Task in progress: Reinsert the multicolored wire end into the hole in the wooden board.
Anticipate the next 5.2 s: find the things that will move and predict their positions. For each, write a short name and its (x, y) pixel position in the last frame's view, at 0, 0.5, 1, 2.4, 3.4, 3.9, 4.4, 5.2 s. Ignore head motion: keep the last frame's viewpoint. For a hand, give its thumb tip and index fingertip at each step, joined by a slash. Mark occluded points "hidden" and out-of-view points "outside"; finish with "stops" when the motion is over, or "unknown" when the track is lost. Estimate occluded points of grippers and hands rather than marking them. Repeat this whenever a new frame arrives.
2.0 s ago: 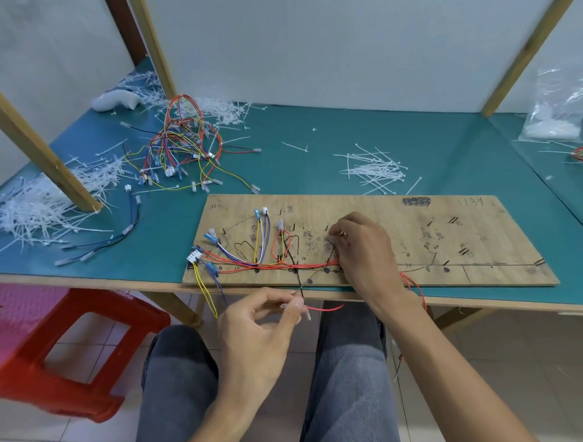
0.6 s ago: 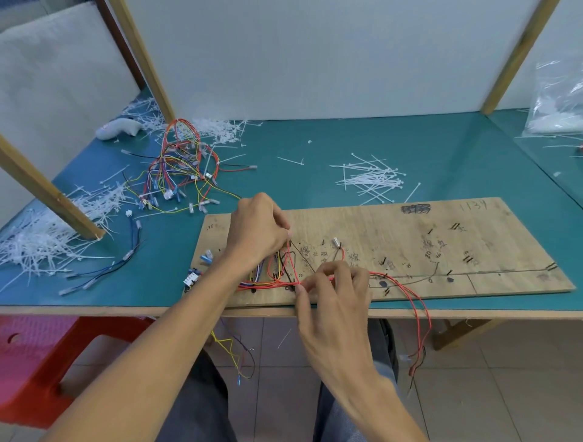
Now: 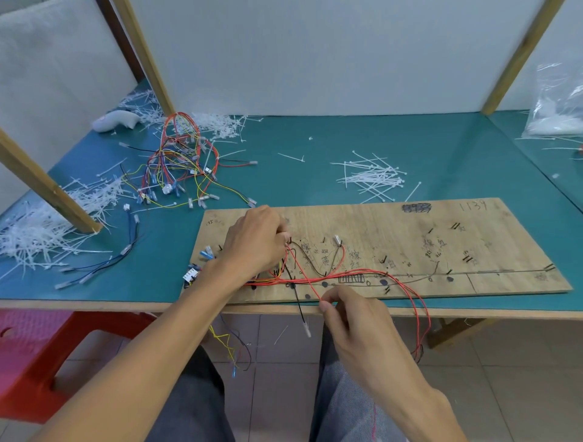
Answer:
multicolored wire harness: (296, 281) (299, 282) (286, 280) (271, 283) (284, 284) stops
left hand: (285, 230)/(284, 240) (292, 254)/(295, 245) (320, 309)/(328, 275) (321, 311)/(333, 263) (221, 309)/(221, 307) (204, 318)/(214, 317) (208, 322)/(213, 309) (220, 319)/(216, 304)
right hand: (325, 301)/(324, 312) (332, 323)/(337, 334) (399, 285)/(398, 290) (370, 305)/(387, 275) (232, 332)/(237, 330) (237, 321)/(238, 331) (219, 339)/(224, 348) (254, 336)/(266, 351)

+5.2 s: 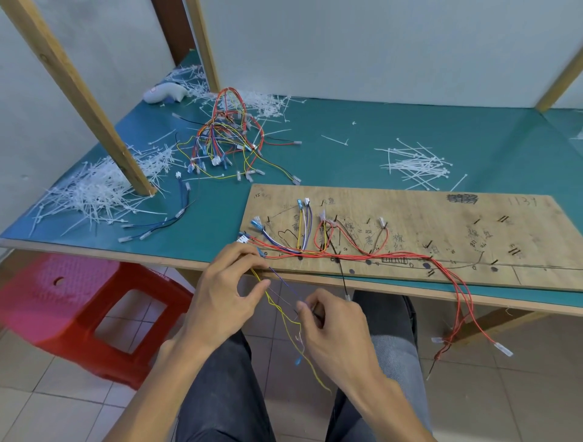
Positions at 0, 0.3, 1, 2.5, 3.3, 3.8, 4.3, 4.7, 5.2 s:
multicolored wire harness: (332, 255) (332, 255) (332, 256) (328, 254) (330, 256) (328, 256) (291, 252) (349, 256) (334, 256)
left hand: (268, 283)/(266, 268) (261, 284)/(266, 268) (256, 287)/(265, 266) (308, 283)/(297, 247) (300, 283)/(295, 243) (275, 190)/(275, 197) (253, 203)/(258, 208) (260, 204)/(263, 211) (258, 207)/(262, 214)
right hand: (300, 301)/(310, 317) (321, 301)/(332, 314) (370, 310)/(374, 304) (361, 207)/(343, 206) (321, 202)/(305, 200) (318, 200)/(300, 201) (279, 212)/(291, 219) (293, 296)/(293, 273) (299, 305)/(301, 296)

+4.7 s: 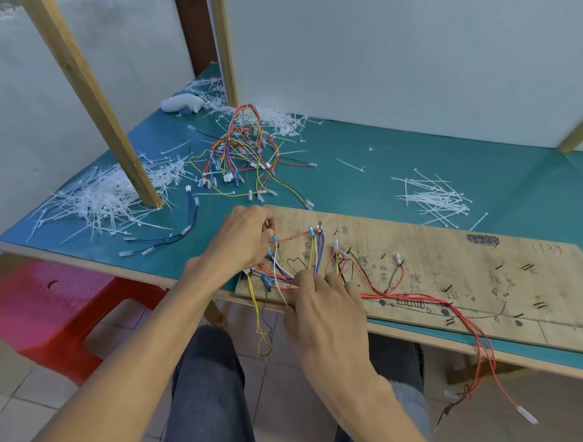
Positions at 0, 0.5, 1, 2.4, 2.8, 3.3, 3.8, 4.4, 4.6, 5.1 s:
multicolored wire harness: (363, 294) (345, 292) (343, 292) (341, 284) stops
left hand: (270, 229)/(273, 236) (268, 231)/(272, 238) (268, 232)/(272, 238) (299, 269)/(301, 267) (302, 270)/(301, 265) (307, 278)/(301, 269) (305, 289)/(308, 268) stops
right hand: (299, 333)/(302, 309) (304, 343)/(307, 334) (285, 324)/(290, 331) (304, 313)/(306, 323) (319, 321)/(322, 342) (356, 306)/(360, 327) (380, 303)/(384, 318) (444, 295)/(447, 298) (447, 295)/(451, 301) (438, 291)/(435, 285)

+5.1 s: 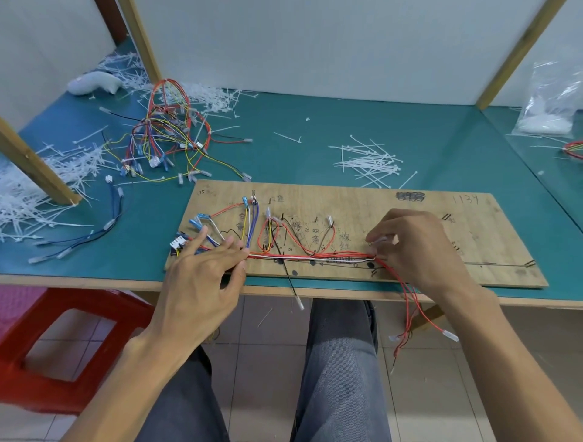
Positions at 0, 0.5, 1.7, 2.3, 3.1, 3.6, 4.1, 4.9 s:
multicolored wire harness: (282, 257) (282, 257) (280, 258) (278, 257) (275, 260) (278, 261) (265, 257) (273, 255)
left hand: (242, 262)/(245, 245) (242, 261)/(247, 246) (191, 278)/(190, 263) (188, 305)/(175, 299) (184, 284)/(194, 293) (188, 279)/(191, 298) (313, 305)/(310, 257) (318, 293)/(307, 258)
right hand: (371, 249)/(368, 243) (364, 240)/(369, 237) (357, 258)/(386, 251) (216, 333)/(218, 333) (182, 401)/(176, 412) (330, 347)/(317, 325) (356, 272)/(346, 265) (321, 217)/(316, 214)

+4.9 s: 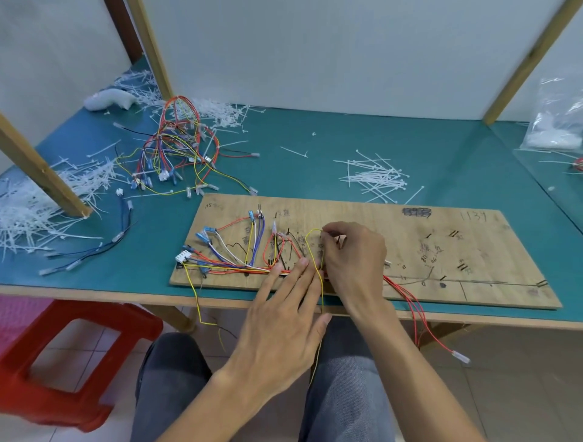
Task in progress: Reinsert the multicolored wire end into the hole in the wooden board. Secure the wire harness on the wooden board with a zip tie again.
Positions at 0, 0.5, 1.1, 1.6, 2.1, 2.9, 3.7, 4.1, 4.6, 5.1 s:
white zip tie: (414, 195) (414, 195) (414, 195) (414, 195) (414, 195) (414, 195) (414, 195) (414, 195) (413, 197) (415, 174)
left hand: (324, 310)/(312, 273) (306, 296)/(314, 260) (299, 311)/(314, 262) (299, 303)/(316, 257) (295, 313)/(326, 261) (299, 311)/(327, 262) (301, 314)/(327, 258) (299, 314)/(326, 257) (298, 320)/(326, 263) (293, 331)/(323, 272)
right hand: (326, 232)/(322, 229) (321, 245)/(306, 238) (307, 310)/(309, 312) (308, 296)/(307, 303) (317, 333)/(328, 345) (408, 301)/(396, 299) (375, 275)/(373, 275) (374, 267)/(380, 281) (419, 192)/(429, 195) (429, 159)/(431, 160)

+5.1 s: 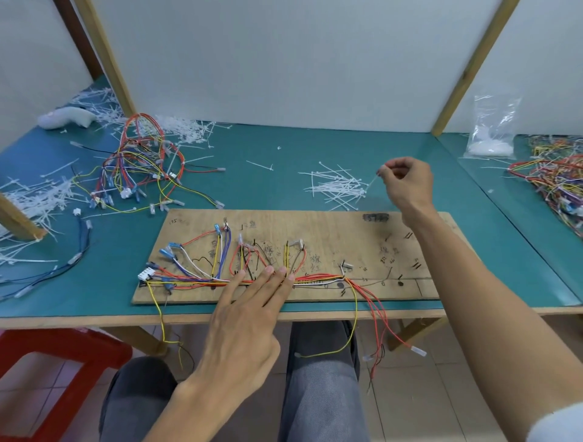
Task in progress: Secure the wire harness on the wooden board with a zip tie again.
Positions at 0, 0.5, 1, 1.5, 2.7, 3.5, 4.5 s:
multicolored wire harness: (246, 282) (232, 287) (232, 287) (240, 283) (238, 281) (228, 283) (222, 283)
white zip tie: (372, 182) (264, 216) (200, 314) (207, 278) (213, 255) (212, 260) (210, 269)
left hand: (261, 340)/(289, 279) (262, 273)/(256, 269) (192, 325)/(200, 339) (164, 336)/(153, 327) (223, 298)/(217, 287) (225, 291)/(203, 286) (219, 292)/(201, 288)
right hand: (382, 168)/(384, 169) (259, 220)/(271, 219) (216, 277)/(216, 284) (218, 239)/(221, 248) (216, 224)/(222, 234) (215, 239)/(219, 240) (210, 253)/(213, 252)

